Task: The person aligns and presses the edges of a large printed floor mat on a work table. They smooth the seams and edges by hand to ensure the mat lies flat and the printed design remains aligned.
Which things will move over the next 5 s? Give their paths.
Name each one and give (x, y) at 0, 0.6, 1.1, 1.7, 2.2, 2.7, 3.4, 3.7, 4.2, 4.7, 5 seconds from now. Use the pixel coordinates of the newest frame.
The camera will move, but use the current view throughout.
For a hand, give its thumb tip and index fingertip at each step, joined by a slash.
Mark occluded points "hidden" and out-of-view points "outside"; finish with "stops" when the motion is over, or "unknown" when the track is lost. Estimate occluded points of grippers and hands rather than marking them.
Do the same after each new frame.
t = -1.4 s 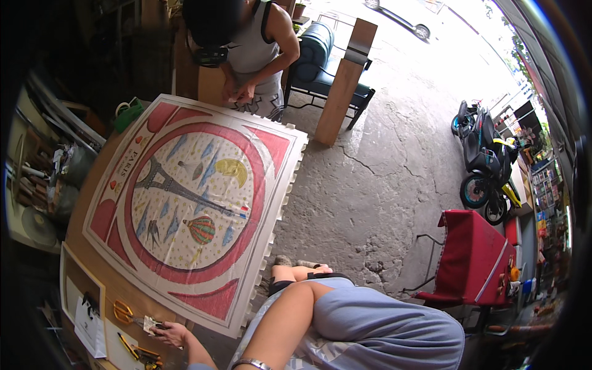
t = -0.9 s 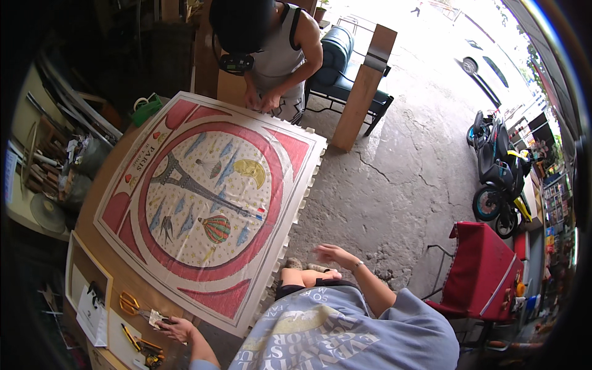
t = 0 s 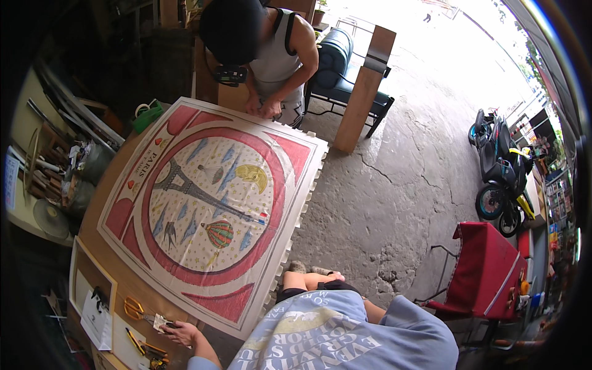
right hand: (321, 271)/(319, 279) (320, 269)/(318, 277) (349, 281)/(346, 288) (354, 276)/(344, 284) (352, 275)/(340, 283) unknown

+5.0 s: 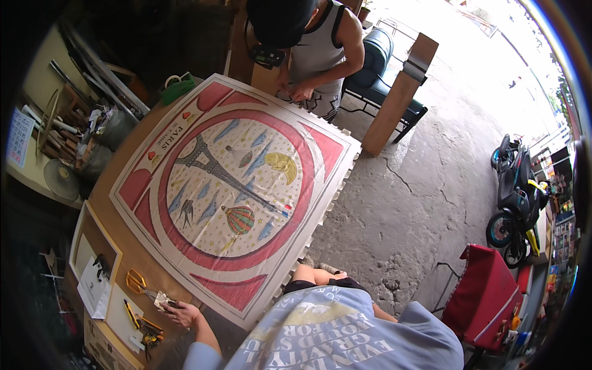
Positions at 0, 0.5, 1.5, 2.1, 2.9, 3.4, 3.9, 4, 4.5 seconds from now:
metal pliers with black and yellow handles: (166, 302) (167, 303) (166, 304) (165, 301) (167, 302) (169, 302) (171, 303) (171, 302) (175, 312)
left hand: (174, 303)/(159, 304) (175, 305)/(160, 307) (173, 305)/(158, 306) (174, 302)/(158, 304) (174, 304)/(159, 305) (184, 298)/(171, 299) (182, 301)/(167, 304) (180, 302)/(164, 305) (188, 322)/(176, 323)
right hand: (361, 279)/(351, 286) (362, 279)/(352, 286) (359, 280)/(350, 287) (358, 279)/(349, 286) (356, 277)/(348, 284) (376, 273)/(368, 279) (375, 274)/(367, 280) (372, 273)/(364, 280) (366, 267)/(362, 273)

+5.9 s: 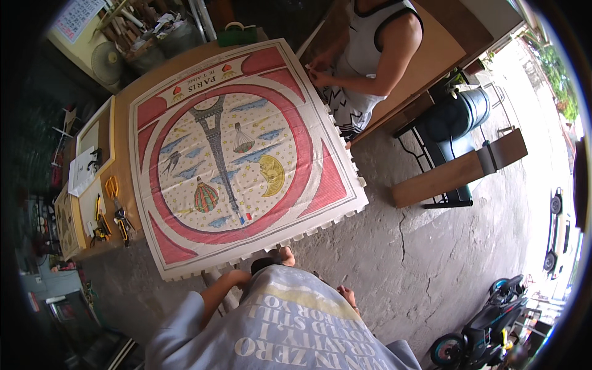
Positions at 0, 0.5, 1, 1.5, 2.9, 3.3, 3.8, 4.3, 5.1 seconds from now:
left hand: (243, 291)/(244, 289) (311, 314)/(317, 281) (400, 317)/(401, 290) (368, 318)/(371, 292) unknown
right hand: (339, 283)/(336, 286) (377, 256)/(375, 259) (408, 225)/(406, 229) (388, 244)/(387, 246) (367, 251)/(366, 254) (350, 259)/(350, 260) (359, 255)/(358, 257) (369, 253)/(369, 255) (358, 257)/(357, 259)

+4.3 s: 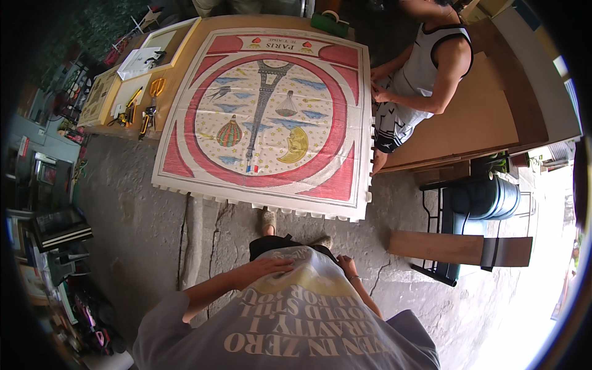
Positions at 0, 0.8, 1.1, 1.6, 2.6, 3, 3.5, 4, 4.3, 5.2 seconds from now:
left hand: (274, 291)/(291, 268) (256, 281)/(276, 259) (253, 284)/(273, 256) (256, 289)/(275, 261) (197, 257)/(217, 236) (241, 202)/(243, 198) (226, 217)/(229, 212) (248, 165)/(254, 161) (260, 166)/(268, 163) (264, 169)/(270, 167)
right hand: (337, 255)/(336, 258) (325, 252)/(324, 256) (324, 252)/(323, 254) (328, 252)/(327, 256) (286, 246)/(289, 251) (282, 252)/(284, 256) (272, 235)/(270, 237) (253, 200)/(256, 197) (265, 192)/(265, 189) (265, 189)/(265, 189)

